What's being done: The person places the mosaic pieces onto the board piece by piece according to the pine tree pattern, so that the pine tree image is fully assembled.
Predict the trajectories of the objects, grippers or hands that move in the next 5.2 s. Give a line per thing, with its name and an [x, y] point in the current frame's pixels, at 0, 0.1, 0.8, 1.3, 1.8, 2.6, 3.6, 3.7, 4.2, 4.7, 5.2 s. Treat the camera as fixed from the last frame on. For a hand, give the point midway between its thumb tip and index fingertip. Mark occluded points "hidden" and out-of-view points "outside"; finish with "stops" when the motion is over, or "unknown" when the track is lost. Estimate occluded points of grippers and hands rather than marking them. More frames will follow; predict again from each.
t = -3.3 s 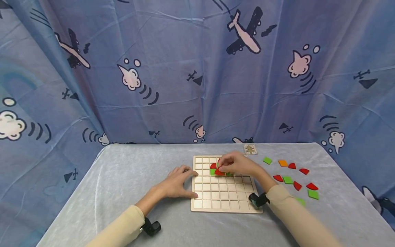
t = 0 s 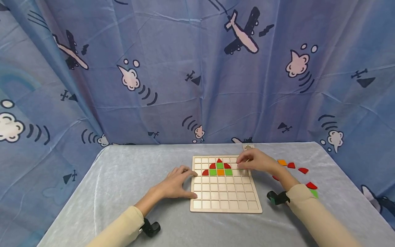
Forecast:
red quarter-circle mosaic piece: [275, 178] [275, 178] [275, 178] [275, 178] [277, 177] [274, 174] [261, 172] [260, 172] [252, 171] [245, 170] [238, 167]
right hand: [244, 165] [249, 165] [276, 169] [282, 176] [283, 178] [280, 173] [267, 171] [265, 170] [257, 171] [250, 170] [243, 167]

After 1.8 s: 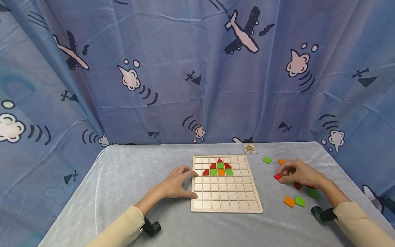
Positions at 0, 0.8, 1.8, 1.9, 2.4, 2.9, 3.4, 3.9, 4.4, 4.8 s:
red quarter-circle mosaic piece: [278, 177] [274, 174] [262, 172] [260, 172] [252, 171] [246, 170] [238, 167] [236, 168] stops
right hand: [283, 178] [280, 173] [267, 171] [266, 170] [257, 171] [251, 170] [244, 167] [242, 169] stops

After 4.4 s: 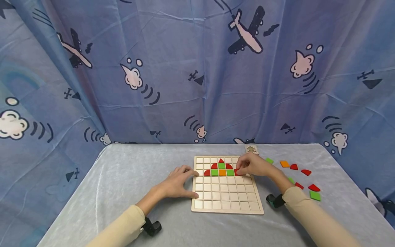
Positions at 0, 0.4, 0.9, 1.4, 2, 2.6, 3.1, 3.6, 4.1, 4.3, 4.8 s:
right hand: [244, 172] [244, 172] [244, 172] [244, 172] [248, 168] [269, 167] [281, 171] [291, 176] [297, 178] [296, 178] [295, 181]

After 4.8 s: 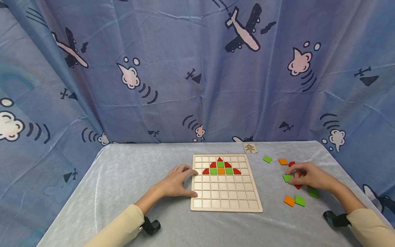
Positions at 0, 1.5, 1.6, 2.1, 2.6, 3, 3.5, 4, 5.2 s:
green square mosaic piece: [288, 178] [259, 176] [255, 176] [240, 177] [227, 178] [224, 178] stops
right hand: [293, 179] [266, 174] [262, 175] [247, 175] [234, 176] [230, 176] [230, 176] [229, 176] [255, 175]

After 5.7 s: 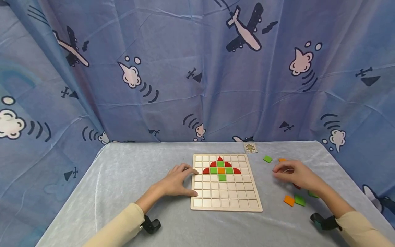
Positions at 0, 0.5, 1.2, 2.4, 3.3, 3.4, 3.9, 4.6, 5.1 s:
red quarter-circle mosaic piece: [297, 187] [297, 187] [297, 183] [295, 183] [282, 178] [279, 177] [265, 173] [244, 174] [232, 174]
right hand: [279, 174] [296, 176] [300, 183] [298, 184] [285, 175] [283, 174] [270, 171] [251, 171] [239, 171]

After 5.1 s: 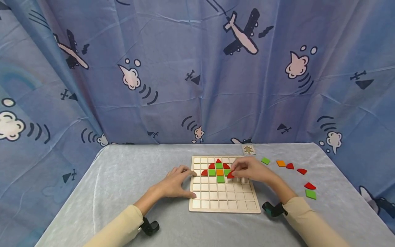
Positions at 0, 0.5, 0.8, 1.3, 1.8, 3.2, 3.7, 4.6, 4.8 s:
red quarter-circle mosaic piece: [231, 175] [218, 176] [214, 176] [213, 177] stops
right hand: [238, 172] [225, 173] [222, 173] [221, 174] [220, 175] [228, 174] [222, 178] [226, 179] [232, 177]

